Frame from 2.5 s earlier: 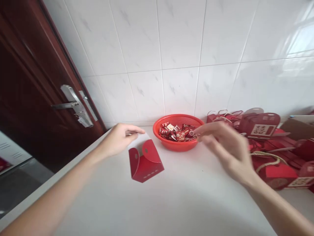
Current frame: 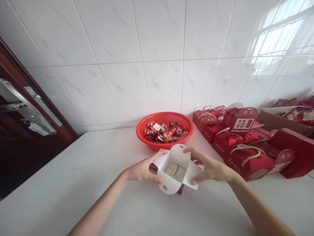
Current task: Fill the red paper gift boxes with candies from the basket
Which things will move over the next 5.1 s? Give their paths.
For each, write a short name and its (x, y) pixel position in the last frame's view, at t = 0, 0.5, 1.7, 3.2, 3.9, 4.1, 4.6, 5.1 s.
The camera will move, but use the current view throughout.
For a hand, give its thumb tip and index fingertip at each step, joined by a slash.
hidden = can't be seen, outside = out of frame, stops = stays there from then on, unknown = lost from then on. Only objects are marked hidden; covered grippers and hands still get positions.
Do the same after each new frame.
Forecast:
left hand: (164, 183)/(169, 152) (161, 180)/(166, 149) (170, 130)/(170, 129) (168, 124)/(167, 118) (169, 126)/(168, 119) (169, 127)/(169, 118) (174, 129)/(171, 120) (169, 143)/(173, 131)
right hand: (192, 184)/(183, 154) (190, 180)/(181, 149) (193, 145)/(189, 146) (172, 123)/(173, 123) (175, 120)/(176, 122) (174, 121)/(175, 123) (175, 120)/(175, 123) (179, 117)/(179, 119)

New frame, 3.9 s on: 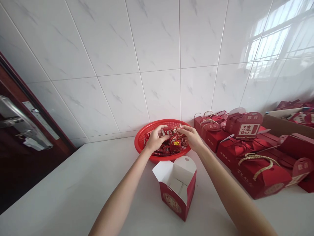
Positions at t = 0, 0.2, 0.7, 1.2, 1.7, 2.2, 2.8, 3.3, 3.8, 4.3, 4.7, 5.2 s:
small pink and gold candy: hidden hidden hidden hidden hidden hidden hidden hidden (165, 132) (163, 139) (162, 136) (163, 135)
left hand: (170, 136)/(169, 127) (170, 136)/(169, 127) (175, 138)/(171, 128) (171, 153)/(174, 140) (177, 155)/(179, 143) (177, 155)/(179, 145) (178, 148)/(181, 144) (181, 149)/(176, 144) (176, 136)/(176, 130) (165, 133)/(167, 131) (167, 135)/(168, 129) (169, 138)/(169, 130)

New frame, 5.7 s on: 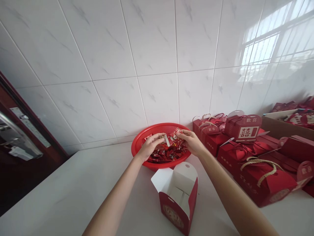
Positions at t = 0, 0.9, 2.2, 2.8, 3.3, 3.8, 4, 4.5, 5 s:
red candy packet with gold flowers: (176, 136) (179, 135) (182, 128) (178, 135) (178, 135) (180, 134) (180, 135) (178, 136) (178, 138)
red and white candy packet: (169, 140) (173, 137) (173, 135) (166, 145) (163, 145) (163, 149) (163, 148) (162, 148) (162, 151)
small pink and gold candy: (161, 142) (166, 146) (167, 170) (172, 217) stops
left hand: (166, 138)/(167, 135) (168, 144)/(169, 136) (168, 171)/(172, 165) (170, 151)/(172, 135) (164, 144)/(166, 133) (173, 154)/(171, 131) (172, 153)/(169, 131) (173, 153)/(170, 131) (175, 156)/(172, 134)
right hand: (175, 133)/(175, 135) (179, 130)/(179, 133) (182, 125)/(184, 128) (176, 134)/(177, 138) (176, 133)/(177, 138) (176, 132)/(180, 138) (175, 131)/(179, 137) (174, 133)/(177, 137) (173, 136)/(176, 139)

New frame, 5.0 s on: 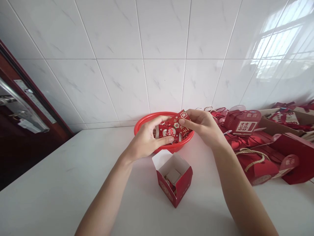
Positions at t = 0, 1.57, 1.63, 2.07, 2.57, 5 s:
small red paper gift box: (174, 179) (174, 179) (174, 179) (174, 179) (174, 179) (174, 197)
red candy packet with gold flowers: (182, 123) (176, 116) (178, 114) (172, 127) (169, 147) hidden
red and white candy packet: (166, 132) (162, 138) (164, 142) (174, 177) (174, 177) hidden
left hand: (177, 138)/(176, 119) (166, 125)/(165, 134) (168, 130)/(167, 139) (174, 154)/(174, 150) (168, 146)/(171, 137) (164, 190)/(171, 170)
right hand: (178, 119)/(179, 124) (182, 121)/(185, 125) (184, 119)/(188, 123) (180, 130)/(187, 132) (175, 145)/(183, 148) (179, 196)/(181, 200)

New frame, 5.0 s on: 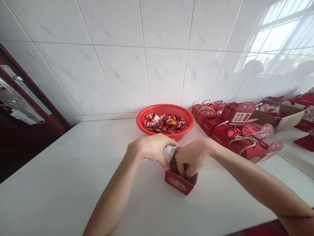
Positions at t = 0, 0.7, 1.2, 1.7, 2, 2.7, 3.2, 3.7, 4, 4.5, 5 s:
small red paper gift box: (181, 176) (177, 173) (179, 164) (177, 162) (175, 161) (181, 163) (184, 161) (183, 159) (183, 159) (183, 162) (187, 161)
left hand: (171, 171)/(175, 155) (167, 159)/(170, 160) (174, 144)/(185, 148) (169, 144)/(181, 147) (168, 143)/(182, 143) (173, 154)/(179, 144) (183, 165)/(184, 156) (177, 157)/(176, 145) (177, 158)/(178, 152) (177, 163)/(180, 157) (180, 164)/(183, 154)
right hand: (183, 175)/(185, 178) (191, 174)/(191, 176) (182, 161)/(186, 164) (186, 168)/(191, 176) (186, 170)/(185, 175) (192, 168)/(183, 148) (191, 151)/(186, 139) (189, 151)/(183, 146) (186, 156)/(182, 153) (186, 157)/(182, 154) (185, 167)/(182, 148)

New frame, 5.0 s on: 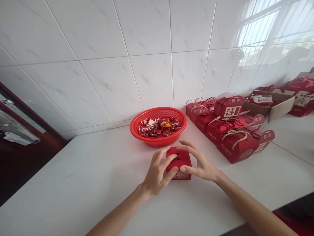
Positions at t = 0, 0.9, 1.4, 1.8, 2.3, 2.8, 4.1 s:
small red paper gift box: (179, 163) (183, 168) (283, 183) (300, 164) (305, 157) (277, 134) hidden
left hand: (175, 167)/(177, 156) (178, 176)/(178, 156) (182, 190)/(186, 170) stops
right hand: (179, 169)/(176, 151) (187, 178)/(180, 154) (298, 181)/(285, 155) outside (284, 153)/outside (273, 129)/(283, 128) unknown

